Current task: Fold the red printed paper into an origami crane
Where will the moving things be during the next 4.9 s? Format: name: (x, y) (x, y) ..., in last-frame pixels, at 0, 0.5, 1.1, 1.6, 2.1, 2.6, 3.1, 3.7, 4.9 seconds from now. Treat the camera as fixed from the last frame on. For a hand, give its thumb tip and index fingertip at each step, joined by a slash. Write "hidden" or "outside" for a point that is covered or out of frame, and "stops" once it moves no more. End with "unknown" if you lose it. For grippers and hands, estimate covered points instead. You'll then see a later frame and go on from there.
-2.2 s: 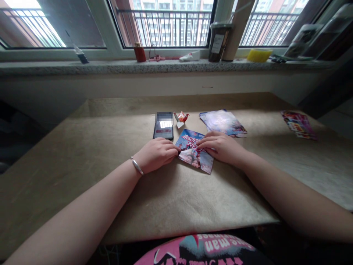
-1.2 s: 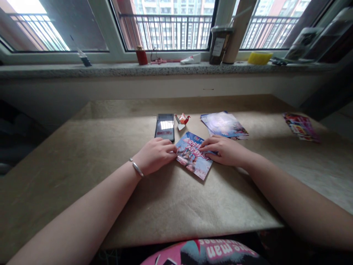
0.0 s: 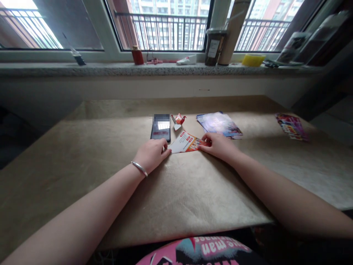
red and blue printed paper sheet: (186, 144) (186, 143) (186, 148) (187, 151) (186, 150) (184, 146) (182, 144) stops
left hand: (170, 150)/(165, 150) (167, 153)/(166, 149) (174, 160)/(177, 158) (177, 163)/(180, 160) (177, 162)/(180, 163) (178, 163)/(179, 160) (184, 165)/(177, 163) (177, 152)/(176, 155) (177, 159)/(180, 155)
right hand: (199, 147)/(203, 144) (208, 147)/(203, 143) (205, 156)/(205, 158) (205, 161)/(200, 163) (205, 156)/(200, 159) (198, 157)/(196, 159) (197, 157)/(196, 160) (196, 154)/(192, 151) (195, 152)/(188, 150)

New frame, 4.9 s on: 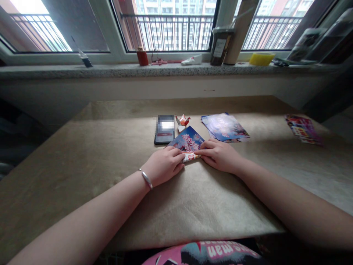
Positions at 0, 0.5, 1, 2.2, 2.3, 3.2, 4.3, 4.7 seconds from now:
left hand: (183, 164)/(186, 159) (184, 162)/(185, 157) (184, 162)/(184, 157) (184, 161)/(187, 157) (183, 161)/(186, 157) (186, 165)/(188, 157) (189, 174)/(192, 160) (186, 174)/(194, 162)
right hand: (202, 156)/(194, 154) (202, 154)/(198, 155) (202, 155)/(196, 155) (203, 156)/(202, 157) (203, 156)/(201, 158) (202, 157)/(200, 159) (200, 161)/(193, 162) (201, 162)/(194, 163)

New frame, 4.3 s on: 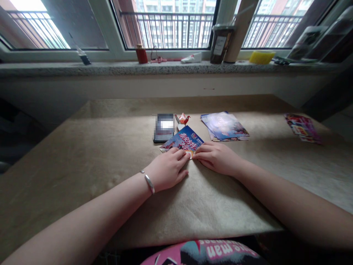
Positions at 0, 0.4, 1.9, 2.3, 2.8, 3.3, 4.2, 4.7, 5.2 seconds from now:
right hand: (199, 159)/(193, 160) (201, 159)/(193, 161) (213, 154)/(209, 158) (218, 153)/(215, 157) (221, 152)/(217, 157) (222, 152)/(219, 156) (204, 157)/(200, 162) (200, 158)/(196, 162) (200, 160)/(196, 164)

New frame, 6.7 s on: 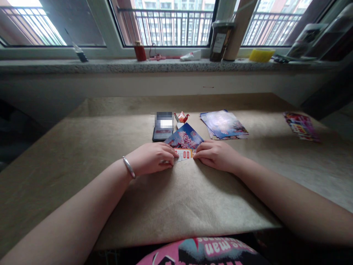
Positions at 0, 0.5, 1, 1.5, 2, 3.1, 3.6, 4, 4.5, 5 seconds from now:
red and blue printed paper sheet: (186, 142) (186, 143) (187, 143) (194, 145) (195, 146) (199, 155) (195, 137) (194, 140) stops
left hand: (171, 165)/(172, 168) (171, 167)/(171, 168) (175, 163)/(175, 160) (178, 159)/(188, 158) (177, 159)/(188, 165) (180, 159)/(185, 157) (179, 159)/(186, 149) stops
right hand: (200, 157)/(195, 160) (210, 154)/(204, 158) (221, 149)/(216, 153) (210, 144)/(204, 143) (206, 145)/(199, 136) (207, 143)/(203, 141) (206, 139)/(202, 133) (201, 150)/(197, 141) (204, 154)/(194, 144) (202, 154)/(200, 156)

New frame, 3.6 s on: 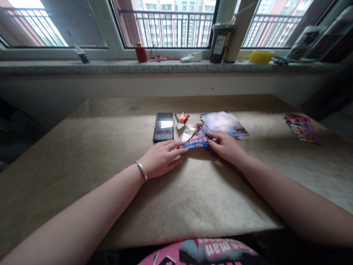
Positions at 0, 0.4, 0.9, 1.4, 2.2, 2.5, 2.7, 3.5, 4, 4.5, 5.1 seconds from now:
red and blue printed paper sheet: (197, 139) (196, 141) (196, 142) (197, 143) (202, 145) (201, 145) (201, 145) (197, 146) (195, 149) (194, 150) (192, 151)
left hand: (181, 160)/(188, 151) (180, 161)/(187, 153) (179, 161)/(185, 150) (180, 162)/(186, 151) (181, 166)/(192, 152) (182, 165)/(190, 153) (183, 165)/(191, 154) (184, 169)/(194, 156) (184, 168)/(194, 158) (184, 166)/(191, 159) (185, 166)/(190, 160)
right hand: (208, 141)/(203, 134) (202, 151)/(199, 143) (205, 155)/(196, 146) (203, 156)/(201, 158) (208, 144)/(212, 148) (206, 145)/(209, 145) (205, 144)/(208, 145) (200, 148)/(202, 149) (196, 152)/(199, 152) stops

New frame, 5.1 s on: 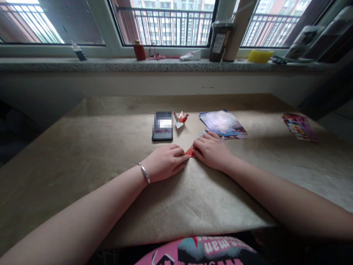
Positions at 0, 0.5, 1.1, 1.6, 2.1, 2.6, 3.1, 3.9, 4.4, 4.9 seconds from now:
red and blue printed paper sheet: (191, 150) (190, 151) (191, 151) (190, 152) (190, 152) (206, 136) (207, 136) (194, 148) (198, 139) (194, 145)
left hand: (185, 165)/(190, 159) (183, 163)/(188, 160) (183, 161)/(186, 160) (181, 160)/(183, 161) (179, 160)/(183, 162) (180, 161)/(190, 159) (182, 163)/(188, 160) (181, 162)/(188, 160) (180, 160)/(185, 158) (180, 161)/(185, 159)
right hand: (193, 151)/(196, 150) (189, 152)/(195, 152) (189, 153)/(194, 152) (189, 154)/(195, 153) (189, 154)/(195, 153) (190, 153)/(194, 153) (192, 157)/(189, 160) (200, 156)/(197, 161) (193, 157)/(188, 159) (197, 156)/(192, 158)

